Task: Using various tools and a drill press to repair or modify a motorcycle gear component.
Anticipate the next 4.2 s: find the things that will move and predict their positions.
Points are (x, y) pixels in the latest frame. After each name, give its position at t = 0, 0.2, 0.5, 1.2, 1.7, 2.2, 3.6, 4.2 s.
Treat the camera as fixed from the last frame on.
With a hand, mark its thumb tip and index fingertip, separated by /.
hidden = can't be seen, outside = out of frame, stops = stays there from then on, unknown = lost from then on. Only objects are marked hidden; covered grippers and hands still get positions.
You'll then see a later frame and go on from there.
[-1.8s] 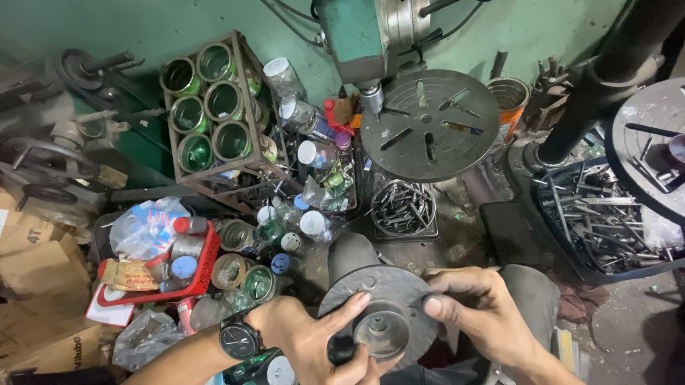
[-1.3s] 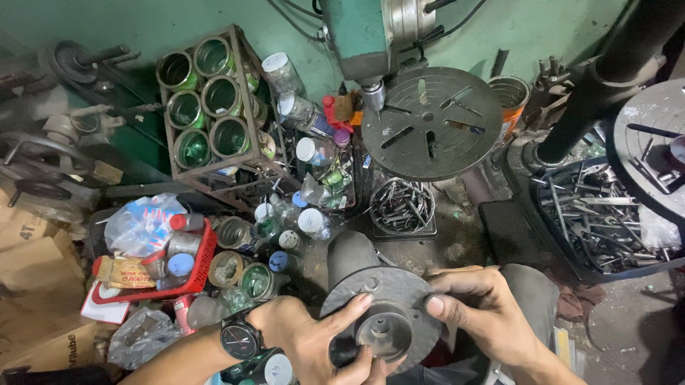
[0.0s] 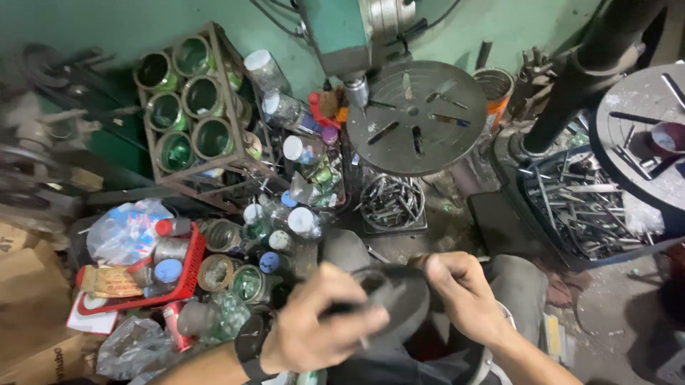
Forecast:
round metal plate with sprocket gear: (380, 305) (364, 273) (387, 275) (414, 282) (429, 281) (438, 272) (470, 297) (479, 313)
silver locking pliers: (489, 351) (489, 351) (489, 351) (489, 351) (502, 357) outside (531, 381) (530, 377)
left hand: (368, 329)/(383, 318) (362, 280)/(360, 253) (380, 269)/(384, 249) (410, 273)/(411, 260) (426, 275)/(428, 263) (439, 267)/(442, 251) (472, 288)/(478, 276) (482, 303)/(490, 293)
right hand: (427, 262)/(439, 288) (437, 266)/(433, 280) (422, 293)/(427, 285) (439, 295)/(444, 296) outside outside outside/(535, 382) outside/(530, 370)

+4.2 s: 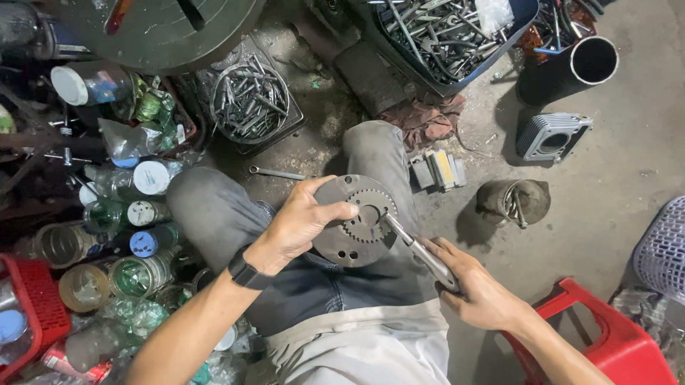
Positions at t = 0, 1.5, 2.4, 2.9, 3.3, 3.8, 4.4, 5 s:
round metal plate with sprocket gear: (354, 220) (358, 225) (344, 226) (291, 216) (293, 229) (294, 224) (302, 228) (282, 215)
silver locking pliers: (422, 251) (421, 249) (419, 264) (429, 240) (425, 236) (412, 233) (407, 238) (431, 250)
left hand: (354, 209)/(360, 191) (362, 216)/(368, 200) (342, 220)/(346, 199) (284, 212)/(283, 184) (291, 228)/(291, 211) (292, 219)/(289, 201) (299, 224)/(296, 204) (277, 210)/(273, 184)
right hand: (448, 295)/(423, 239) (432, 273)/(436, 261) (453, 286)/(451, 249) (429, 257)/(433, 256) (446, 287)/(448, 263) (455, 291)/(455, 272) (466, 280)/(456, 289) (456, 296)/(455, 288)

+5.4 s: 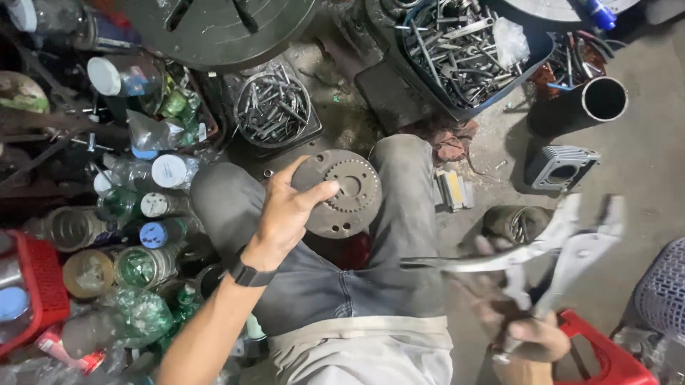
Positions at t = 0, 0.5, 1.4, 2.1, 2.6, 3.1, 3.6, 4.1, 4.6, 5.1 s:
round metal plate with sprocket gear: (336, 194) (364, 205) (381, 221) (382, 224) (385, 229) (385, 224) (379, 223) (372, 217) (342, 213) (312, 143)
silver locking pliers: (557, 257) (471, 254) (451, 259) (447, 260) (446, 267) (444, 260) (443, 257) (441, 251) (418, 253) (378, 210)
left hand: (334, 186)/(332, 162) (368, 195)/(370, 173) (388, 211)/(394, 191) (388, 215)/(394, 196) (393, 223)/(401, 206) (392, 218)/(398, 202) (389, 218)/(393, 200) (384, 207)/(391, 186) (339, 215)/(349, 188) (233, 175)/(252, 165)
right hand: (527, 325)/(502, 291) (482, 307)/(474, 251) (480, 303)/(451, 240) (469, 293)/(453, 252) (465, 294)/(449, 258) (450, 278)/(459, 270) (460, 279)/(466, 268) (443, 277)/(461, 268) (437, 294)/(441, 257) (388, 266)/(389, 232)

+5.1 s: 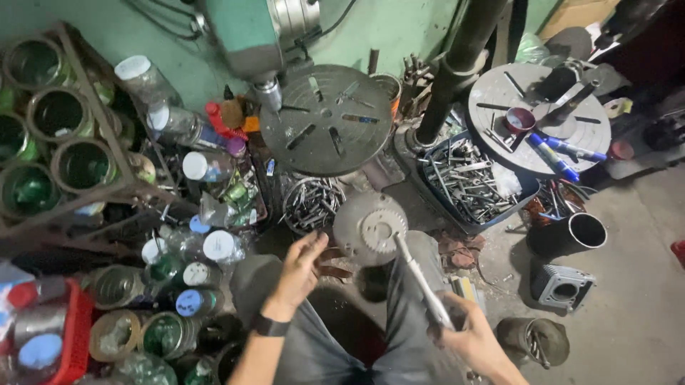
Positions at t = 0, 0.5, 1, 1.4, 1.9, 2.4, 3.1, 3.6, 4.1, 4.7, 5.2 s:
round metal plate with sprocket gear: (370, 228) (424, 208) (408, 208) (402, 215) (397, 216) (398, 205) (398, 205) (398, 205) (398, 205) (398, 205) hidden
silver locking pliers: (423, 283) (454, 253) (427, 219) (418, 228) (415, 232) (420, 236) (420, 236) (420, 236) (420, 236) (420, 236) hidden
dark round slotted drill press table: (325, 119) (325, 119) (325, 119) (325, 119) (325, 119) (325, 119) (313, 128) stops
T-shaped chuck key: (500, 140) (500, 140) (500, 140) (500, 140) (500, 140) (500, 140) (500, 140) (500, 140) (500, 140) (491, 135) (311, 136)
left hand: (325, 239)/(336, 235) (323, 257)/(331, 252) (338, 249)/(340, 242) (322, 251)/(323, 245) (336, 244)/(336, 236) (336, 226)/(335, 216) (285, 168)/(279, 156) (300, 166)/(293, 152) (318, 170)/(314, 154) (325, 172)/(323, 157) (263, 152)/(255, 145)
right hand: (430, 335)/(428, 306) (453, 286)/(448, 277) (432, 236)/(438, 236) (420, 241)/(427, 236) (417, 245)/(434, 231) (421, 163)/(422, 156) (338, 130)/(337, 124) (363, 129)/(372, 116) (368, 123)/(376, 106) (487, 154)/(487, 143) (308, 136)/(308, 139)

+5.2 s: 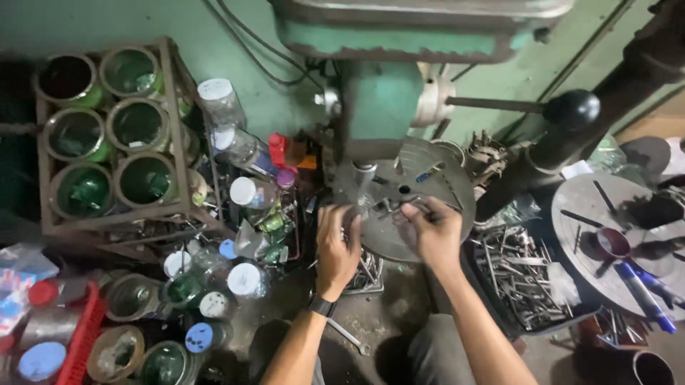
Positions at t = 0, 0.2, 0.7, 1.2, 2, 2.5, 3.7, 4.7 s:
T-shaped chuck key: (408, 207) (397, 192) (390, 182) hidden hidden hidden (425, 216) (425, 216)
short steel drill bit: hidden (374, 206) (382, 197) (391, 182) hidden hidden hidden hidden
left hand: (356, 216)/(349, 206) (374, 216)/(369, 201) (388, 199)/(387, 191) (391, 192)/(393, 196) (385, 224)/(385, 217) (360, 185)/(357, 181) (359, 194)/(355, 187) (356, 192)/(355, 185)
right hand: (406, 207)/(404, 210) (400, 191)/(397, 189) (394, 172)/(394, 176) (466, 133)/(437, 123) (407, 218)/(404, 213) (352, 183)/(356, 181) (365, 191)/(370, 188) (403, 209)/(394, 194)

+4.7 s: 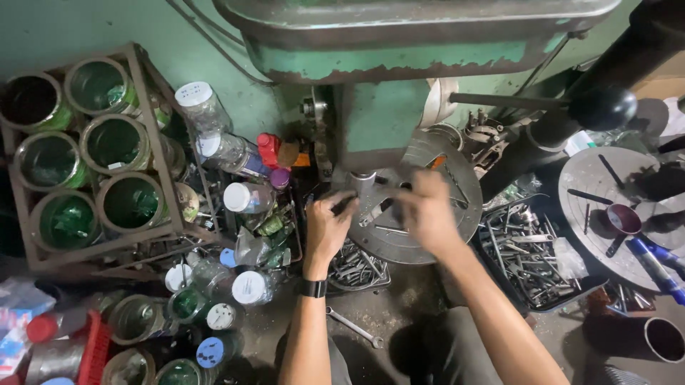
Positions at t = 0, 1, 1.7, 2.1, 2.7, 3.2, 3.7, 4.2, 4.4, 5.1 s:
dark round slotted drill press table: (408, 195) (407, 194) (419, 181) (426, 183) stops
short steel drill bit: hidden hidden hidden hidden (645, 288) (627, 252) hidden hidden hidden hidden
thin dark drill bit: (457, 186) (457, 186) (457, 186) (457, 186) (457, 186) (487, 166) (425, 182) (359, 199) (357, 201) (353, 199)
left hand: (355, 201)/(353, 193) (355, 198)/(351, 192) (353, 213)/(346, 214) (412, 263)/(401, 256) (548, 262)/(556, 243) (454, 170)/(478, 158) (475, 223)/(481, 206) (360, 208)/(357, 199) (356, 207)/(360, 201) (355, 203)/(354, 195)
right hand: (406, 212)/(395, 198) (476, 212)/(468, 216) (491, 186)/(486, 195) (503, 229)/(500, 222) (629, 277)/(636, 282) (625, 257)/(639, 254) (598, 272)/(607, 270) (417, 209)/(419, 178) (365, 182)/(363, 168) (368, 182)/(396, 155)

